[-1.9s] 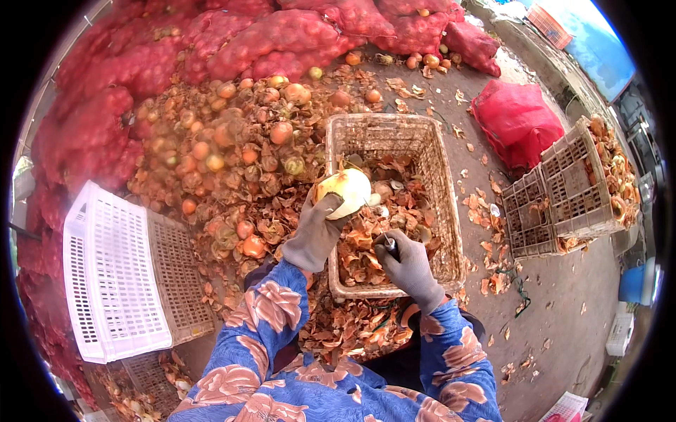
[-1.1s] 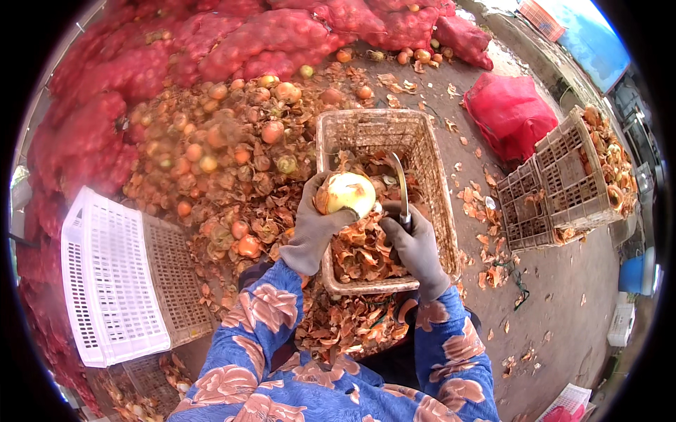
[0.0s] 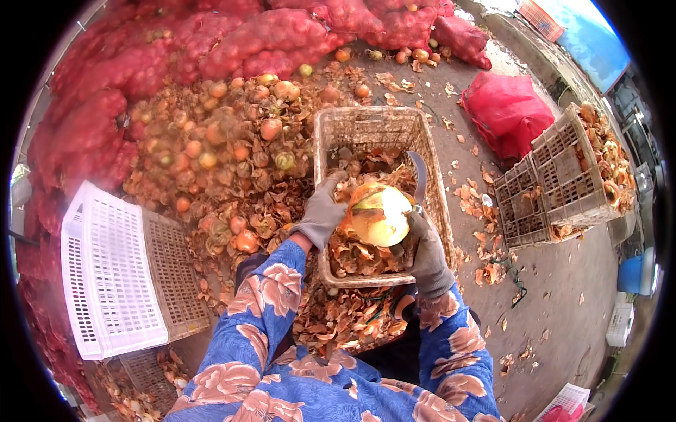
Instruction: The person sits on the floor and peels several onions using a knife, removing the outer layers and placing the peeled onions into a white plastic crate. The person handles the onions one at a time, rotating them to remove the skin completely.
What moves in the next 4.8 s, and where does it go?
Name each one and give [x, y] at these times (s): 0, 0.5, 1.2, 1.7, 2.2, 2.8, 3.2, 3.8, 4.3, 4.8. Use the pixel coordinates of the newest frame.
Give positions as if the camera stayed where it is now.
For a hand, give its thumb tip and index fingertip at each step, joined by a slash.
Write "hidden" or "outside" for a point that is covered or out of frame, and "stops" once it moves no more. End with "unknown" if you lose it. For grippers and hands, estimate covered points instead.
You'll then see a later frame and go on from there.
large pale yellow onion: [380, 214] [374, 206] [353, 189] [337, 183] [327, 175] [327, 176] [330, 173] [334, 173] [340, 179] [356, 193]
curved knife: [419, 192] [421, 197] [382, 211] [373, 202] [375, 217] [363, 205] [366, 200] [379, 197] [391, 190] [423, 167]
left hand: [348, 195]/[341, 179] [377, 232]/[359, 177] [353, 195]/[346, 165] [338, 186]/[331, 160] [311, 170]/[329, 163] [317, 173]/[328, 158] [328, 178]/[320, 155] [337, 182]/[319, 153] [334, 182]/[343, 162] [344, 196]/[357, 172]
right hand: [409, 213]/[395, 198] [396, 216]/[399, 196] [380, 234]/[384, 224] [372, 227]/[375, 217] [376, 239]/[379, 232] [369, 226]/[375, 217] [364, 220]/[375, 218] [372, 220]/[373, 225] [378, 215]/[380, 205] [397, 191]/[393, 188]

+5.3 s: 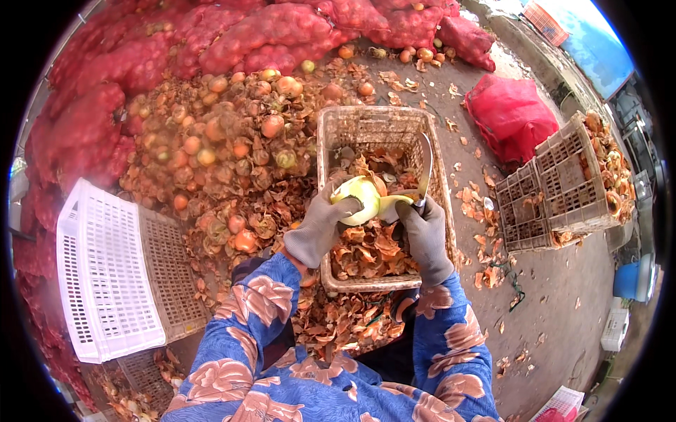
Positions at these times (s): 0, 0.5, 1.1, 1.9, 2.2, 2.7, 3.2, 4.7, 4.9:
curved knife: [426, 179] [445, 169] [383, 188] [387, 184] [373, 197] [374, 195] [382, 188] [375, 192] [363, 198]
left hand: [353, 204]/[359, 179] [341, 203]/[348, 177] [356, 209]/[359, 186] [359, 213]/[351, 184] [359, 213]/[349, 185] [361, 212]/[351, 185] [357, 216]/[349, 184] [335, 200]/[348, 180] [343, 203]/[360, 185]
right hand: [400, 203]/[393, 197] [431, 188]/[442, 173] [387, 211]/[390, 181] [390, 215]/[395, 181] [383, 224]/[385, 188] [382, 223]/[382, 190] [398, 213]/[398, 186] [377, 222]/[388, 184] [370, 221]/[384, 182]

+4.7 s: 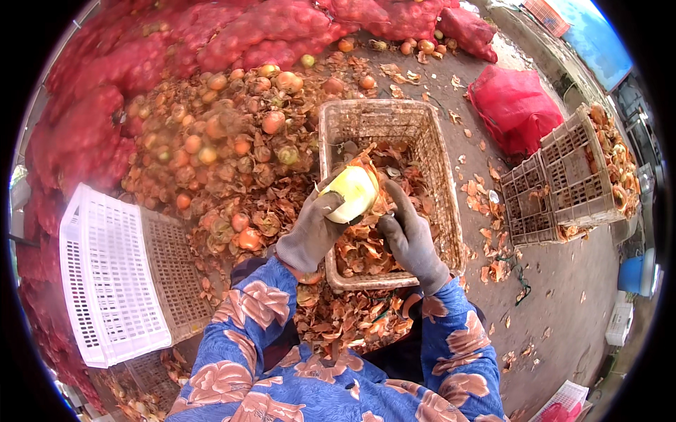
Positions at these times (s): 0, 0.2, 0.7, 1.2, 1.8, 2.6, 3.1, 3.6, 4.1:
large pale yellow onion: [350, 194] [355, 193] [356, 196] [356, 199] [355, 198] [367, 204] [367, 190] [359, 196] [362, 200]
curved knife: [380, 188] [368, 195] [389, 173] [386, 187] [418, 177] [422, 189] [419, 179] [421, 183] [377, 214]
left hand: [339, 197]/[352, 176] [348, 201]/[365, 181] [331, 188]/[363, 181] [341, 200]/[361, 182] [336, 212]/[351, 173] [341, 230]/[366, 177] [353, 206]/[343, 165] [359, 216]/[347, 166] [364, 226]/[354, 173]
right hand: [383, 219]/[394, 180] [376, 218]/[389, 177] [398, 194]/[402, 169] [390, 211]/[393, 181] [408, 199]/[409, 181] [413, 199]/[415, 192] [403, 197]/[397, 198] [406, 210]/[409, 196] [390, 238]/[391, 225]

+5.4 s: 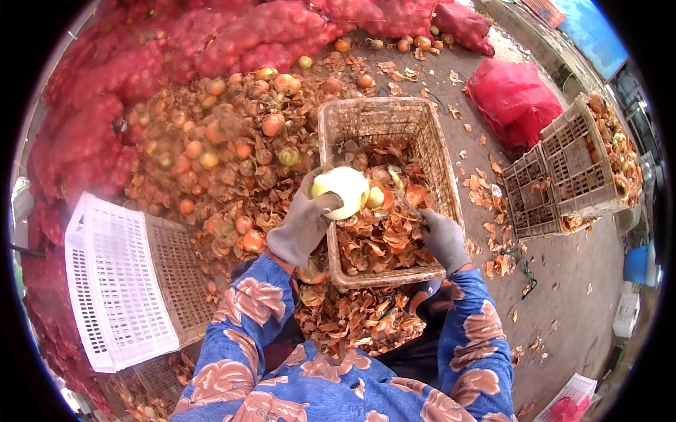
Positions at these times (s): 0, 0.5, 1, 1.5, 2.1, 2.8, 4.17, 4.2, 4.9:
large pale yellow onion: [341, 192] [339, 188] [327, 175] [327, 176] [324, 173] [337, 177] [361, 186] [358, 187] [345, 187]
curved knife: [413, 206] [375, 210] [369, 219] [360, 209] [359, 200] [379, 199] [409, 178] [405, 181] [401, 193]
left hand: [340, 204]/[341, 175] [327, 191]/[347, 174] [307, 170]/[331, 160] [306, 173]/[327, 160] [313, 172]/[327, 160] [339, 187]/[319, 161] [345, 198]/[348, 163] [345, 196]/[347, 164] [343, 193]/[338, 162]
right hand: [420, 225]/[425, 221] [370, 226]/[376, 209] [369, 244]/[373, 235] [363, 231]/[368, 218] [360, 223]/[368, 214] [372, 222]/[373, 225] [397, 200]/[389, 192] [394, 203]/[388, 193] [392, 222]/[397, 196]

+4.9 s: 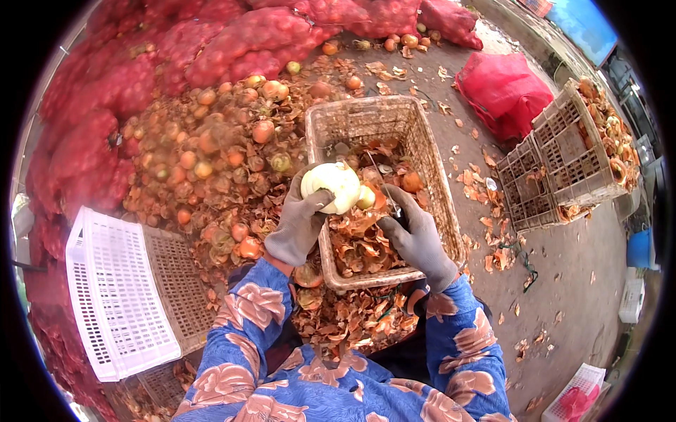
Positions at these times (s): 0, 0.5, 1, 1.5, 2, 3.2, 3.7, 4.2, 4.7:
large pale yellow onion: [331, 188] [347, 207] [344, 217] [295, 247] [320, 276] [341, 281] [270, 288] [85, 343] hidden
curved knife: [387, 191] [413, 185] [393, 184] [403, 196] [352, 221] [364, 205] [345, 206] [360, 211] [366, 216]
left hand: [329, 194]/[323, 164] [348, 223]/[341, 178] [338, 235]/[341, 186] [294, 265]/[289, 215] [304, 284]/[320, 249] [338, 297]/[333, 250] [254, 305]/[258, 258] [86, 341]/[80, 340] [94, 306]/[87, 303]
right hand: [379, 220]/[384, 194] [397, 189]/[401, 184] [378, 208]/[379, 195] [387, 211]/[389, 213] [345, 255]/[341, 248] [369, 228]/[374, 219] [354, 231]/[361, 224] [361, 231]/[368, 226] [365, 232]/[369, 228]

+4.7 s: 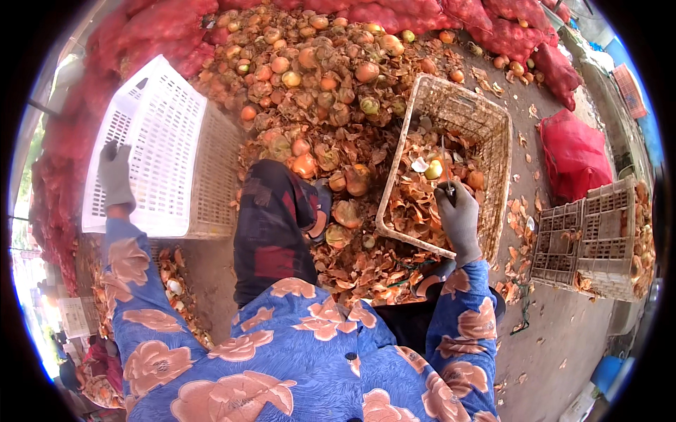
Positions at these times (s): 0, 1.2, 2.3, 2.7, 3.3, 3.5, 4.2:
curved knife: [447, 177] [479, 213] [401, 236] [398, 231] [393, 231] [388, 234] [386, 230]
brown-skinned onion: [346, 213] hidden [380, 222] [384, 216] stops
left hand: [122, 147]/[116, 142] [357, 225]/[334, 202] [378, 241]/[377, 206] [377, 234]/[374, 191] [380, 239]/[384, 198] stops
right hand: [440, 190]/[443, 189] [465, 213]/[468, 204] [392, 239]/[399, 231] [389, 234]/[394, 228] [390, 249]/[397, 244] [387, 250]/[394, 246] [385, 253]/[394, 247]

